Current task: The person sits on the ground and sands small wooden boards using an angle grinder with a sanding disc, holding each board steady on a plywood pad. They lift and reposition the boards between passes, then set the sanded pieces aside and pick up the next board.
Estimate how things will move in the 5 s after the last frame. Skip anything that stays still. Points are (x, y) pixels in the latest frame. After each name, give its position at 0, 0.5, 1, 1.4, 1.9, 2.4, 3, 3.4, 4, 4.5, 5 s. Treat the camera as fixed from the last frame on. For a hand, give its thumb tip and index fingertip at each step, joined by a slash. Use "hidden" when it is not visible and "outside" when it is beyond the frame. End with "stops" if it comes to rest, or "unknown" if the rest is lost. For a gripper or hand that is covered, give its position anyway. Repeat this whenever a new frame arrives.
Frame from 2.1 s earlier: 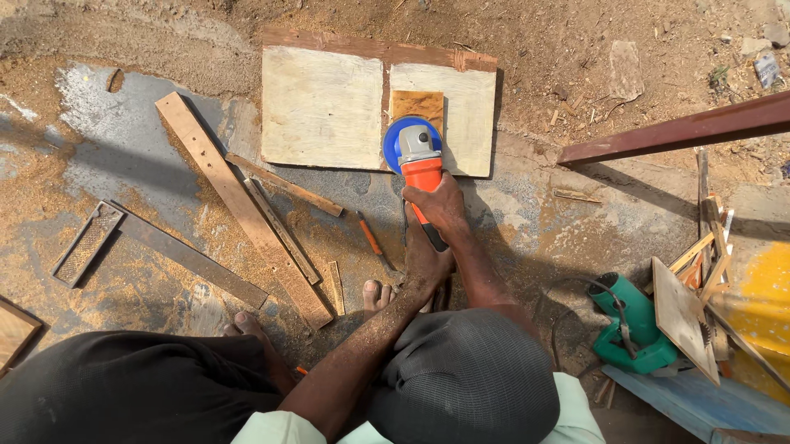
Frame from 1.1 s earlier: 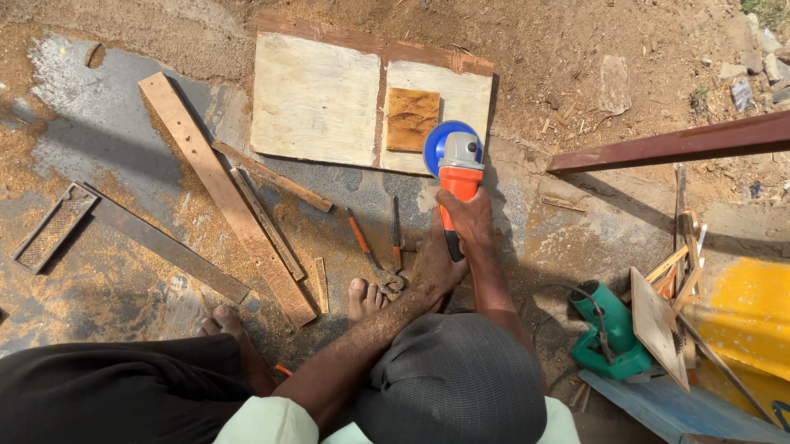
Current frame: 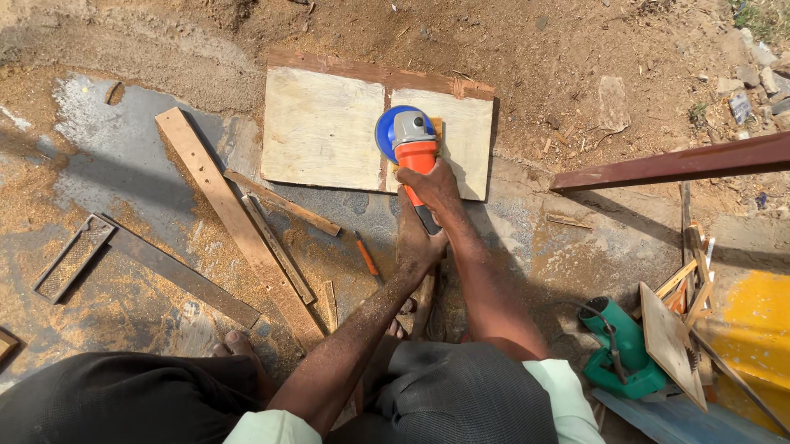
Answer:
orange angle grinder with blue sanding disc: (416, 158) (446, 166) (435, 177) (441, 185) (451, 201) (447, 202) (415, 210) (433, 216) (417, 181) (461, 183) (413, 166)
left hand: (457, 218)/(398, 182) (471, 234)/(421, 193) (461, 247)/(410, 202) (459, 253)/(414, 205) (463, 267)/(417, 222) (460, 268)/(427, 223) (442, 270)/(392, 233) (454, 278)/(409, 239) (449, 243)/(402, 202) (474, 251)/(431, 207) (442, 234)/(386, 197)
right hand: (403, 175)/(413, 170) (426, 180)/(438, 172) (413, 191)/(425, 184) (415, 199)/(427, 193) (423, 213)/(435, 207) (414, 216)/(432, 212) (391, 224)/(410, 218) (408, 227)/(426, 224) (394, 194)/(408, 188) (439, 194)/(448, 189) (389, 181)/(406, 173)

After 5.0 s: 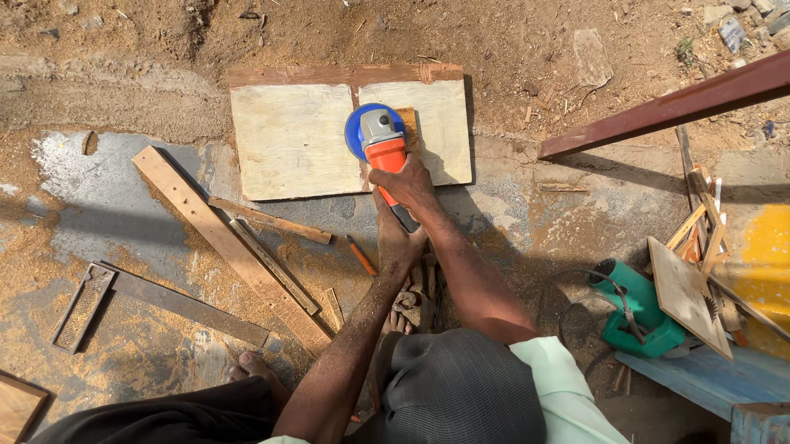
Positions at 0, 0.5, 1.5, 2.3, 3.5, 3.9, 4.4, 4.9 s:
orange angle grinder with blue sanding disc: (386, 157) (423, 155) (517, 234) hidden (455, 246) (455, 246) hidden hidden
small square wooden board: (406, 130) (406, 130) (406, 130) (406, 130) (381, 123) (216, 261) (51, 443) outside
left hand: (435, 219)/(373, 191) (459, 219)/(407, 179) (492, 318)/(487, 263) (398, 209)/(397, 197) (202, 324)/(201, 311) (232, 273)/(249, 245) (110, 443)/outside outside
right hand: (370, 175)/(388, 164) (406, 167)/(419, 159) (517, 228)/(512, 219) (420, 176)/(425, 177) (407, 153)/(387, 80) (255, 248)/(237, 179) (296, 162)/(283, 137) (317, 168)/(264, 148)

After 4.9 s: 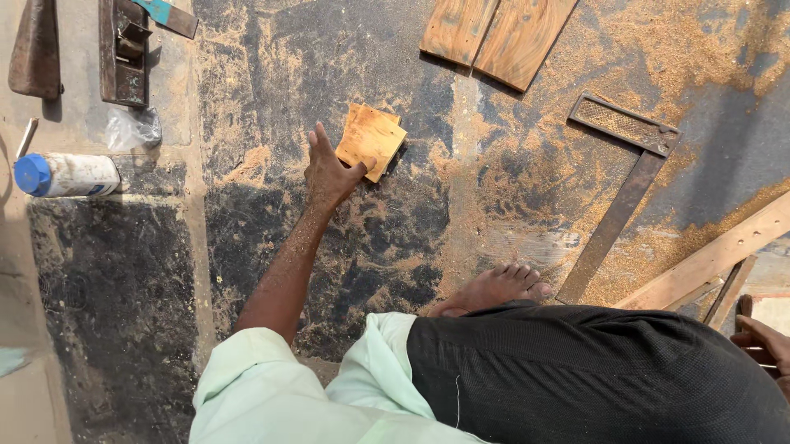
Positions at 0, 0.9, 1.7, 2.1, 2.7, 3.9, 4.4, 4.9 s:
small square wooden board: (370, 144) (383, 149) (375, 155) (375, 155) (389, 149) (400, 98) (403, 87) (399, 91)
small square wooden board: (367, 113) (367, 113) (358, 73) (355, 81) (362, 58) (362, 58) (346, 30) (337, 35)
left hand: (377, 162)/(320, 122) (388, 183)/(373, 131) (336, 74)/(346, 68) (341, 109)/(317, 101) (395, 183)/(370, 118) (410, 135)/(388, 94) (360, 105)/(412, 43) (358, 109)/(413, 45)
right hand: (711, 365)/(731, 302) (695, 360)/(714, 317) (689, 380)/(711, 332) (706, 347)/(703, 369) (686, 374)/(703, 330) (672, 352)/(692, 310) unknown

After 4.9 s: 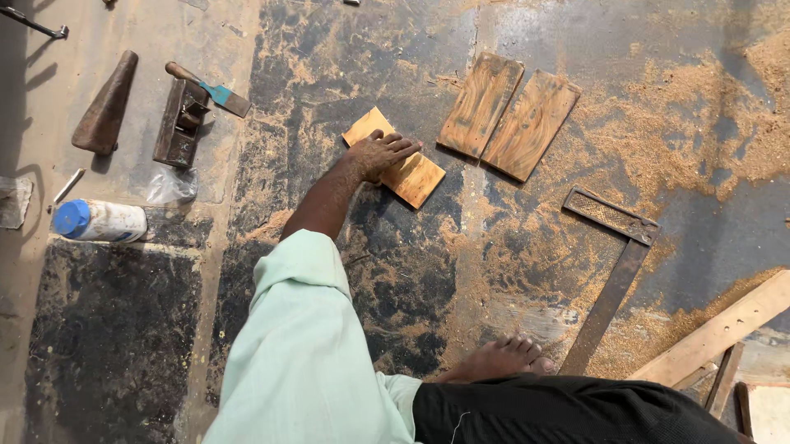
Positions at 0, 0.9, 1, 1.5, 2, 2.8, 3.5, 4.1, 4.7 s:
small square wooden board: (413, 176) (414, 181) (415, 183) (407, 178) (411, 188) (442, 180) (420, 196) (408, 199) (408, 199)
small square wooden board: (370, 133) (369, 145) (369, 145) (355, 153) (341, 172) stops
rectangular wooden board with dark streaks: (480, 105) (480, 105) (480, 105) (480, 105) (480, 105) (480, 105) (486, 123) (488, 122) (594, 106)
left hand: (375, 189)/(427, 142) (375, 204)/(412, 144) (375, 203)/(415, 149) (373, 205)/(407, 147) (419, 219)/(433, 155) (479, 170)/(440, 125) (454, 187)/(425, 149) (455, 180)/(421, 130) (437, 138)/(478, 148)
right hand: outside/(711, 406) outside/(690, 428) outside/(697, 432) outside/(709, 441) outside outside outside outside outside

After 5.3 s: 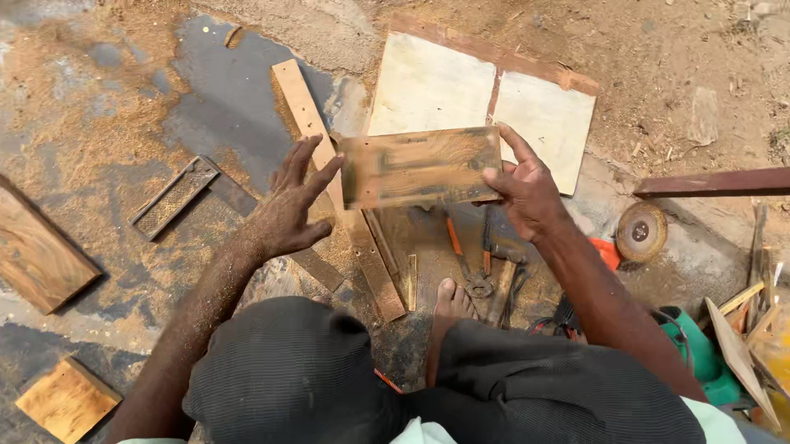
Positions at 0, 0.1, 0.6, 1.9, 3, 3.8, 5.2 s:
rectangular wooden board with dark streaks: (421, 166) (493, 164) (505, 131) (400, 148) (404, 124) (444, 147) (481, 130)
orange-handled pincers: (472, 255) (472, 255) (472, 255) (528, 113) hidden (575, 214) (438, 254)
left hand: (325, 225)/(340, 162) (350, 217)/(366, 160) (395, 167)/(424, 114) (385, 182)/(422, 140) (390, 158)/(431, 122) (429, 188)/(469, 150) (418, 105)/(418, 101)
right hand: (492, 173)/(504, 126) (543, 181)/(569, 146) (544, 153)/(558, 135) (529, 130)/(544, 88) unknown

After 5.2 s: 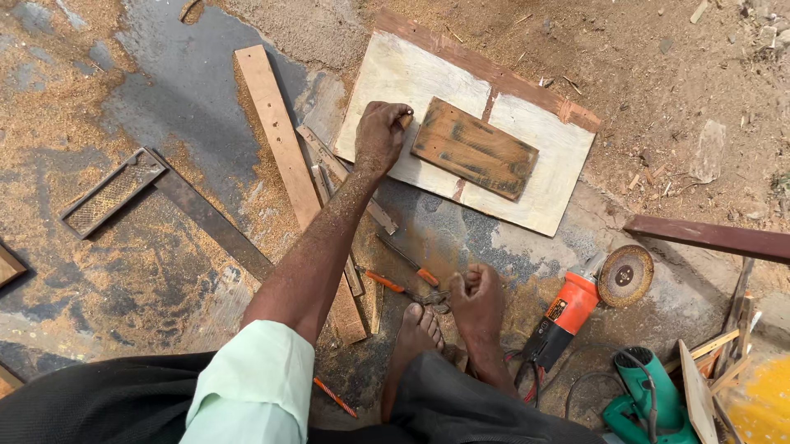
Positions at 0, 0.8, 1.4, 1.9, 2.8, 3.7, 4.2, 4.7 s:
orange angle grinder with blue sanding disc: (573, 303) (573, 303) (573, 303) (573, 303) (573, 303) (570, 262) (527, 227) (451, 180)
rectangular wooden board with dark streaks: (474, 149) (475, 147) (472, 142) (475, 145) (477, 152) (495, 168) stops
wooden-handled hammer: hidden (485, 249) (454, 141) (453, 150) (467, 307) (484, 322) stops
left hand: (407, 114)/(408, 108) (422, 124)/(417, 117) (404, 134)/(385, 90) (422, 154)/(382, 106) (418, 162)/(388, 110) (520, 362)/(507, 315) (482, 309)/(459, 283) (482, 253)/(419, 200)
right hand: (446, 280)/(463, 270) (476, 244)/(498, 226) (454, 150)/(460, 118) (455, 161)/(463, 134) (479, 302)/(485, 288) (538, 272)/(565, 255) (493, 238)/(527, 221) (421, 194)/(453, 178)

